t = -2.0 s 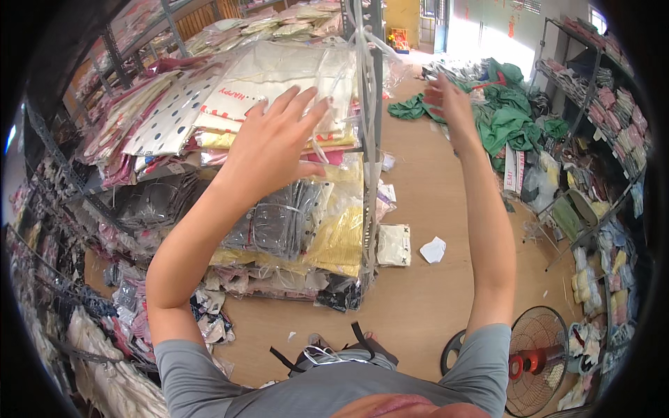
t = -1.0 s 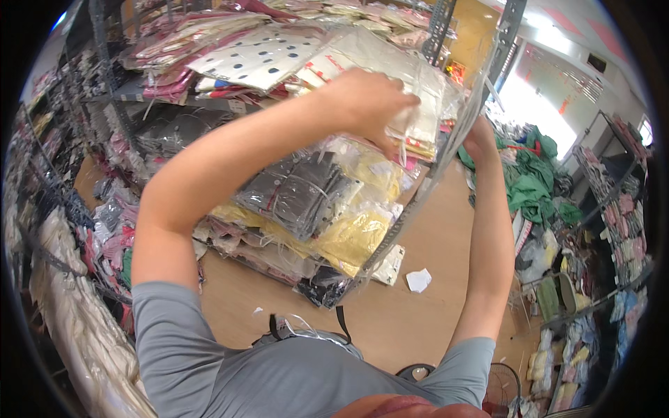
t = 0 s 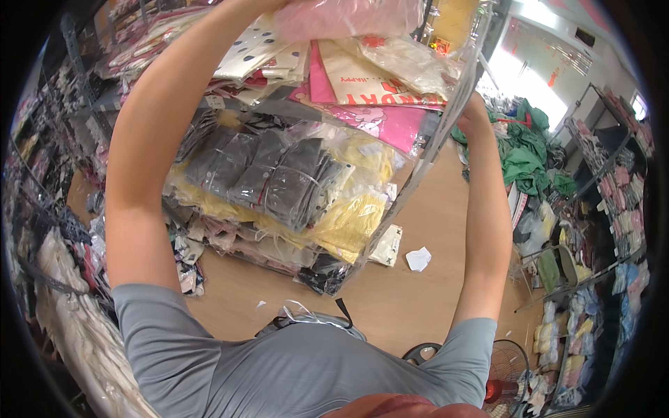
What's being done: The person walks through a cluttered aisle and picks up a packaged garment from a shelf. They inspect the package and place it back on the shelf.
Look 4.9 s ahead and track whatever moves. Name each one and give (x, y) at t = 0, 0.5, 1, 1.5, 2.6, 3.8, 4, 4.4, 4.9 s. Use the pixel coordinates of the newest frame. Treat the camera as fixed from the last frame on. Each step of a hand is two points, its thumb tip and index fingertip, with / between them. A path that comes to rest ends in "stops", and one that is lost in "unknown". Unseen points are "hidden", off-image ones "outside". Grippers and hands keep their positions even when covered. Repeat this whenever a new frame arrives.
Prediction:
cream garment in clear plastic bag: (413, 65) (413, 65) (413, 65) (377, 69) (361, 74) (348, 165) (356, 175) (341, 250) (303, 220)
tied bundle of cream, yellow and pink packaged garments: (350, 16) (391, 26) (392, 26) (379, 13) (375, 24) (387, 48) (371, 58) stops
left hand: outside (379, 22)/(368, 19) (359, 11)/(354, 14) outside outside (375, 51)/(378, 31) (328, 68)/(352, 46) (277, 238)/(293, 225) (240, 246)/(249, 230)
right hand: (448, 76)/(441, 74) (439, 85)/(427, 87) (409, 125)/(420, 101) (305, 78)/(307, 70) (362, 102)/(362, 76) (352, 209)/(343, 189) (369, 230)/(361, 211) (330, 346)/(309, 328) (327, 253)/(324, 219)

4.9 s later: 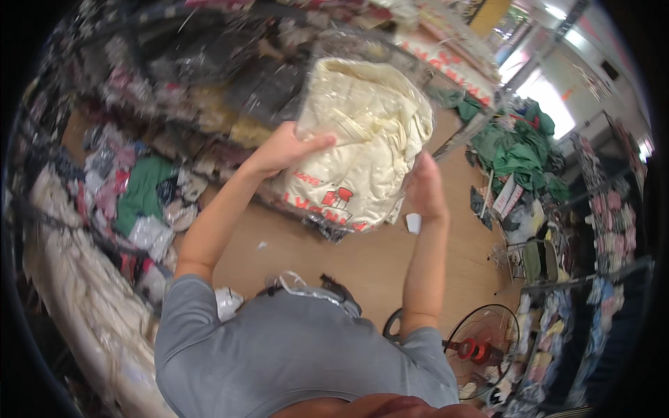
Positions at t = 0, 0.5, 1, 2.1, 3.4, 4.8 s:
cream garment in clear plastic bag: (358, 144) (336, 188) (343, 172) (327, 181) (336, 188) (358, 193)
left hand: (331, 144)/(332, 134) (311, 181)/(316, 176) (321, 195)/(319, 184) (317, 206)/(316, 195) (316, 204)/(314, 194) (337, 169)/(344, 150)
right hand: (421, 157)/(407, 134) (366, 178)/(361, 174) (365, 191)/(363, 184) (362, 201)/(359, 196) (360, 204)/(358, 192) (395, 183)/(395, 169)

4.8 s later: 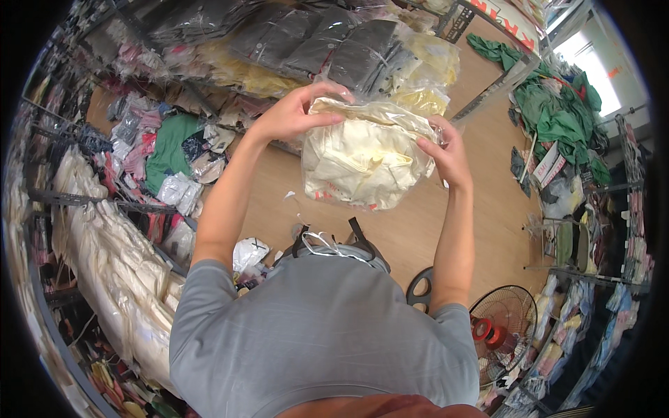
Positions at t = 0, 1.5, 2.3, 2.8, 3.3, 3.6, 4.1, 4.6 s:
cream garment in clear plastic bag: (366, 152) (389, 122) (394, 147) (398, 157) (421, 133) (425, 134) (450, 191) (577, 189)
left hand: (339, 122)/(350, 99) (352, 112)/(351, 104) (400, 146)/(408, 113) (372, 146)/(371, 124) (385, 102)/(387, 84) (422, 120)/(431, 107) (513, 95)/(533, 68) outside
right hand: (415, 142)/(417, 124) (437, 123)/(437, 105) (399, 142)/(407, 134) (424, 165)/(435, 157) (473, 151)/(471, 138) (459, 163)/(472, 121) (493, 216)/(478, 192) (611, 226)/(614, 201)

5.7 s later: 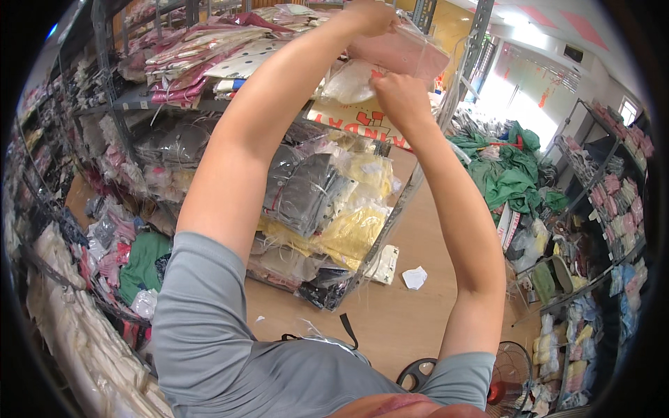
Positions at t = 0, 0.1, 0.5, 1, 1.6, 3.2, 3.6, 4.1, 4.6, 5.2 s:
tied bundle of cream, yellow and pink packaged garments: (397, 48) (394, 46) (407, 44) (393, 72) (386, 84) (386, 72) (388, 58) (383, 77) stops
flat cream package with red lettering: (358, 121) (358, 121) (358, 121) (358, 121) (363, 130) (345, 115) (343, 104) (361, 109) hidden hidden
left hand: (383, 29)/(380, 27) (384, 27)/(384, 24) (396, 23)/(397, 22) (369, 79)/(376, 68) (355, 130)/(374, 102) (369, 60)/(382, 56) (367, 37)/(377, 34) (358, 102)/(374, 76) (374, 87)/(375, 55) (363, 333)/(359, 336)
right hand: (384, 89)/(385, 93) (381, 97)/(383, 101) (378, 85)/(378, 88) (379, 98)/(377, 98) (376, 136)/(391, 106) (382, 129)/(365, 111) (362, 111)/(365, 108) (367, 140)/(374, 125) (410, 266)/(417, 255) (386, 347)/(384, 353)

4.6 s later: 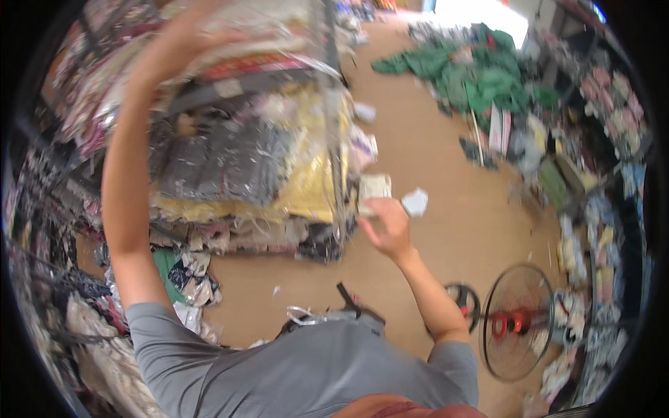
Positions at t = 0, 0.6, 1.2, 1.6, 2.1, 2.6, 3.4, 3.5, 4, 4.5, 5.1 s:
left hand: (227, 36)/(222, 2) (352, 291)/(350, 295) (412, 262)/(402, 263) (361, 243)/(357, 251) (366, 235)/(364, 247) (371, 269)/(376, 275) (370, 6)/outside (351, 1)/outside outside outside outside
right hand: (368, 215)/(371, 201) (385, 297)/(386, 303) (451, 262)/(436, 265) (445, 244)/(441, 249) (448, 216)/(448, 221) (387, 137)/(387, 140) outside outside outside outside outside

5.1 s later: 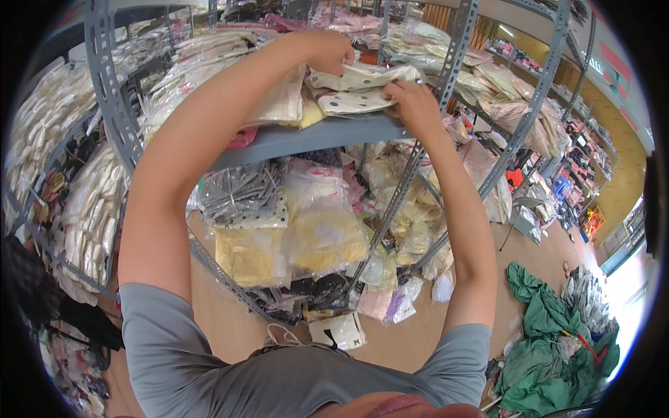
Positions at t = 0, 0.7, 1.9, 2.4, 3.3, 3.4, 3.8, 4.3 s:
polka-dot packaged garment: (364, 75) (351, 99) (351, 99) (351, 99) (351, 99) (352, 81) (346, 86) (348, 86)
left hand: (339, 71)/(347, 64) (272, 334)/(272, 334) (233, 361)/(236, 367) (244, 354)/(245, 360) (244, 342)/(247, 350) (242, 347)/(246, 354) (235, 385)/(241, 392) (239, 370)/(244, 376)
right hand: (398, 100)/(392, 95) (325, 314)/(324, 315) (341, 393)/(343, 399) (342, 399)/(344, 401) (360, 112)/(360, 92) (351, 106)/(347, 88) (352, 108)/(350, 100) (331, 119)/(333, 95)

